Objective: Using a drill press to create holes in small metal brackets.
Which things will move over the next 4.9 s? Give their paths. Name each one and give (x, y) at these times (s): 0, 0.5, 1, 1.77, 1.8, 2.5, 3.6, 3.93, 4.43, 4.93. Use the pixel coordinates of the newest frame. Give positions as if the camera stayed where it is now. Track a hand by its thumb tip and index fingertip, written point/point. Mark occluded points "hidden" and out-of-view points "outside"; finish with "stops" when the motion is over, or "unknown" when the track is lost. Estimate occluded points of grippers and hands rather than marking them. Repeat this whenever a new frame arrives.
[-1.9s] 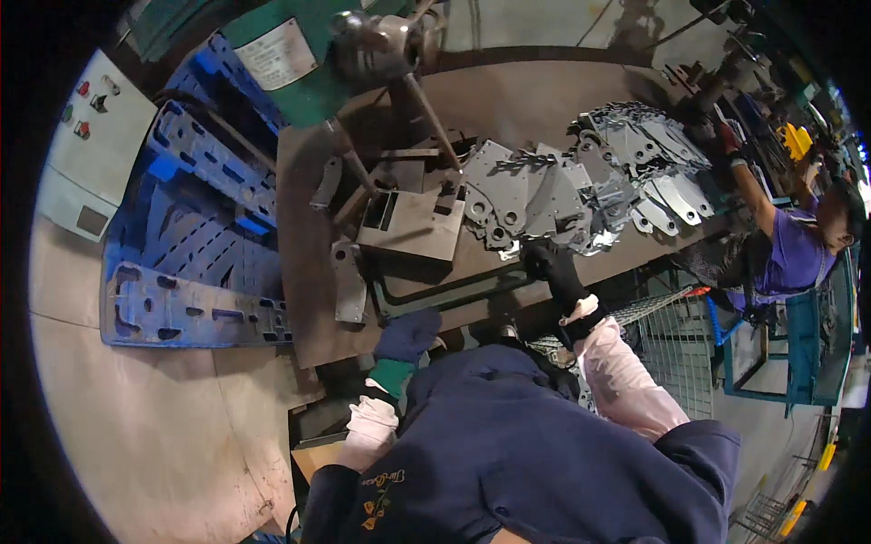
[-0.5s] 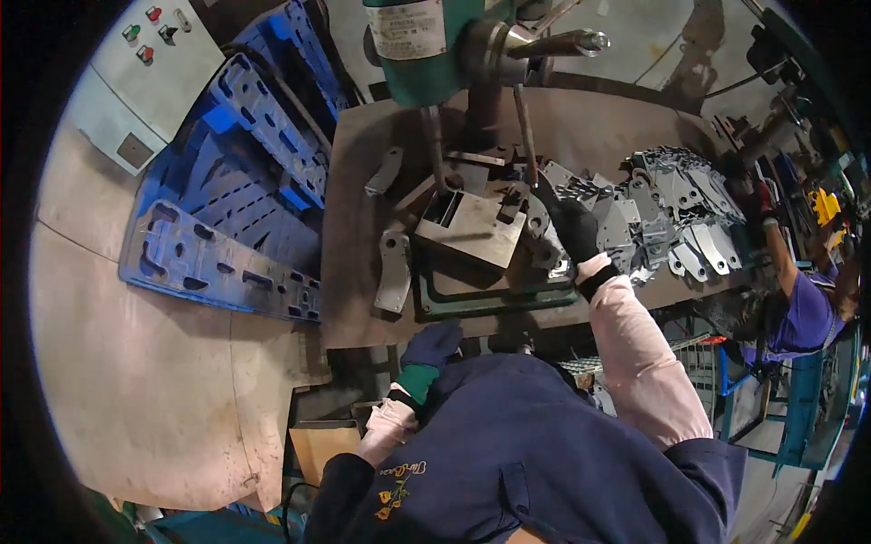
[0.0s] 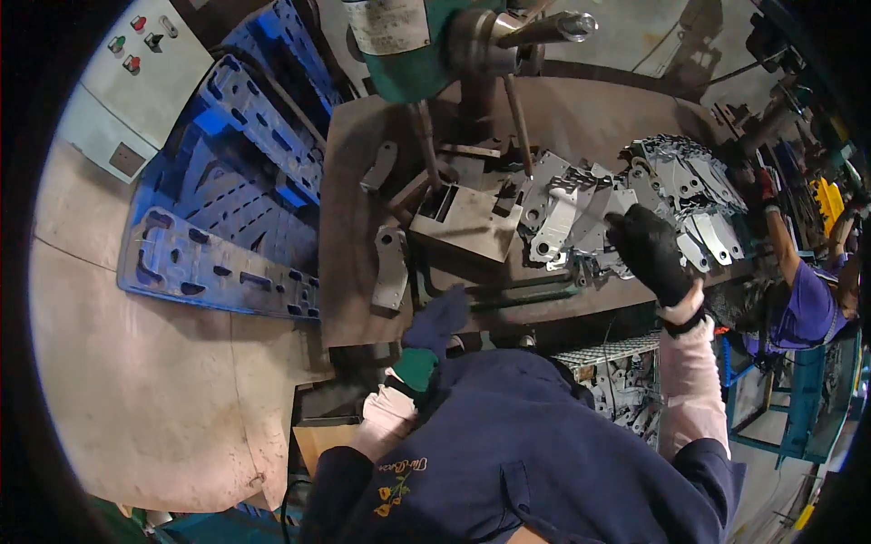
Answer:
three-spoke drill press feed handle: (508, 44) (508, 44) (508, 44) (508, 44) (508, 44) (494, 53) (512, 50) (521, 52) (526, 50) (530, 48)
curved flat metal bracket: (593, 218) (486, 300) (428, 254) (432, 215) stops
left hand: (465, 317)/(463, 296) (447, 324)/(471, 300) (433, 291)/(413, 262) (438, 248)/(420, 216) stops
right hand: (613, 233)/(608, 220) (523, 290)/(507, 280) (566, 193)/(545, 180) (578, 165)/(548, 172) (579, 161)/(549, 170) (578, 6)/outside (512, 134)/(467, 134) (505, 143)/(482, 159) (500, 146)/(487, 160) (509, 141)/(498, 140)

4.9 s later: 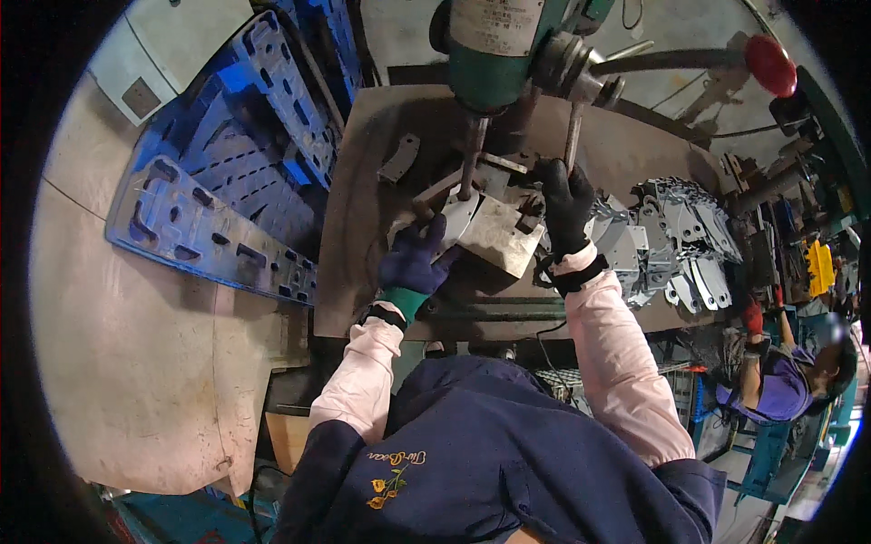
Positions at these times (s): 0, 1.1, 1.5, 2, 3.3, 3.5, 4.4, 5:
three-spoke drill press feed handle: (585, 78) (605, 77) (589, 73) (587, 77) (586, 63) (588, 67) (581, 84) (581, 84)
curved flat metal bracket: (456, 219) (432, 225) (422, 240) (445, 241) (388, 282) (395, 280) (422, 275) (422, 275)
curved flat metal bracket: hidden hidden hidden hidden hidden hidden (574, 237) (608, 262)
left hand: (452, 254)/(441, 219) (456, 256)/(442, 216) (452, 254)/(439, 217) (457, 252)/(442, 214) (410, 289)/(387, 264) (416, 297)/(389, 270) (365, 285)/(337, 273) (517, 326)/(512, 271)
right hand: (552, 163)/(540, 160) (573, 123)/(570, 112) (577, 94)/(577, 88) (547, 173)/(534, 168) (656, 56)/(600, 70) (663, 60)/(599, 75) (556, 271)/(554, 250) (632, 241)/(614, 246)

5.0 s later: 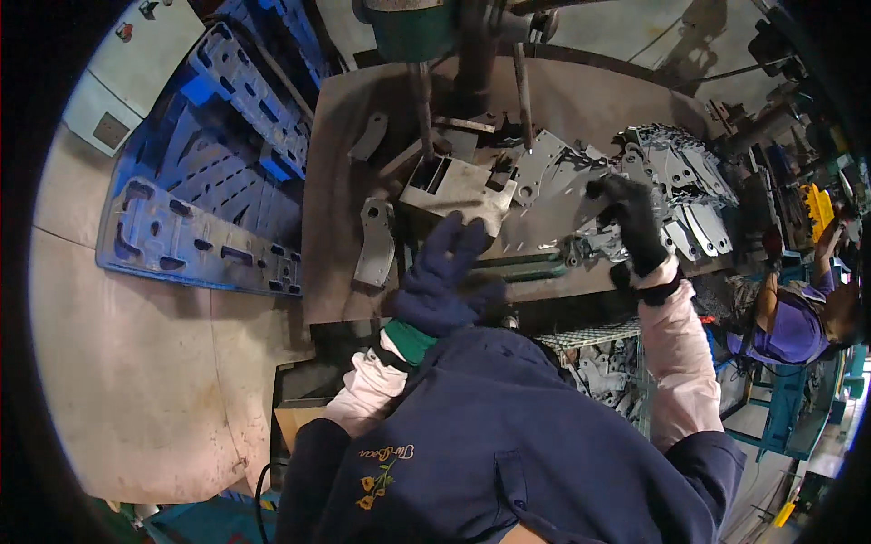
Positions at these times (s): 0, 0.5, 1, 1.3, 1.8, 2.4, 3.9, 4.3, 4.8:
three-spoke drill press feed handle: (517, 27) (517, 27) (514, 7) (514, 11) (518, 19) (514, 25) (504, 36) (499, 27) (531, 19)
curved flat metal bracket: (588, 211) (437, 228) (422, 193) (424, 188) stops
left hand: (495, 286)/(481, 229) (441, 272)/(417, 233) (426, 226)/(406, 191) (425, 224)/(409, 188) stops
right hand: (607, 183)/(590, 192) (534, 141)/(513, 133) outside/(534, 3) outside (518, 115)/(475, 124) (497, 122)/(482, 141) (522, 60)/(527, 53) (489, 120)/(490, 116) (527, 17)/(496, 33)

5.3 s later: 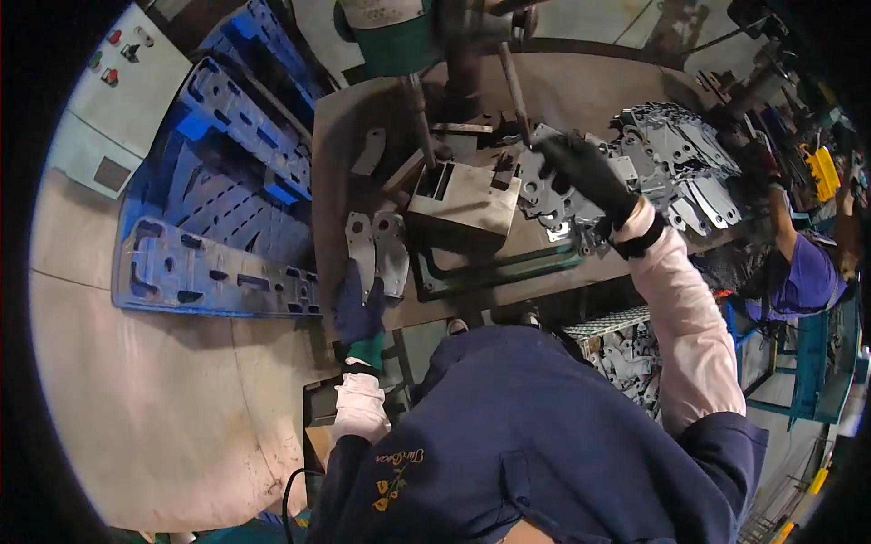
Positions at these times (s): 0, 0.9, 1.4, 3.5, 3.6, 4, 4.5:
three-spoke drill press feed handle: (498, 22) (498, 22) (498, 22) (498, 22) (498, 22) (498, 22) (490, 5)
curved flat metal bracket: (361, 253) (386, 250) stops
curved flat metal bracket: (532, 170) (535, 156) (535, 154) (533, 273) (524, 268) (465, 258) (426, 207)
left hand: (382, 286)/(352, 264) (406, 285)/(373, 264) (404, 287)/(372, 265) (503, 317)/(508, 257) (498, 319)/(496, 259) (450, 307)/(438, 264) (438, 243)/(414, 212)
right hand: (541, 146)/(532, 151) (531, 199)/(528, 184) (528, 203)/(532, 190) (554, 259)/(543, 251) (544, 260)/(536, 251) (544, 162)/(514, 163) outside

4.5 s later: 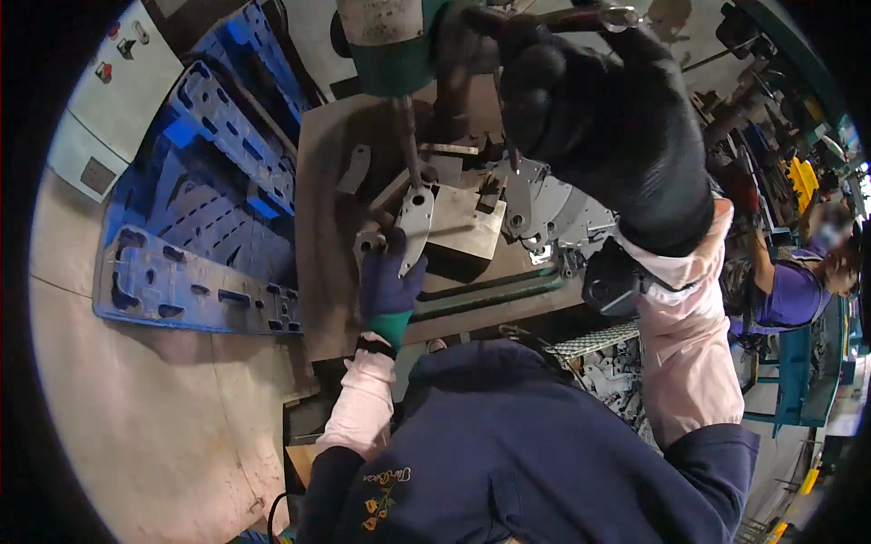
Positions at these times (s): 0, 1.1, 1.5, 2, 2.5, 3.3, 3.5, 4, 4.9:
three-spoke drill press feed handle: (501, 30) (499, 60) (505, 52) (501, 42) (501, 48) (485, 45) (498, 40) (504, 39) (505, 31)
curved flat metal bracket: (414, 228) (416, 217) (416, 218) (415, 219) (416, 219) (413, 220) (419, 210) (415, 215) (355, 274)
left hand: (424, 265)/(401, 233) (418, 254)/(400, 221) (421, 252)/(401, 218) (417, 255)/(400, 221) (418, 256)/(400, 222) (416, 258)/(399, 220) (417, 250)/(401, 215) (415, 250)/(398, 216) (379, 317)/(363, 293)
right hand: (581, 4)/(503, 2) (490, 148)/(459, 170) (481, 164)/(473, 171) (487, 144)/(481, 151) (499, 133)/(492, 137) (487, 124)/(491, 120) (486, 142)/(488, 138) (520, 100)/(462, 107) (577, 26)/(512, 21)

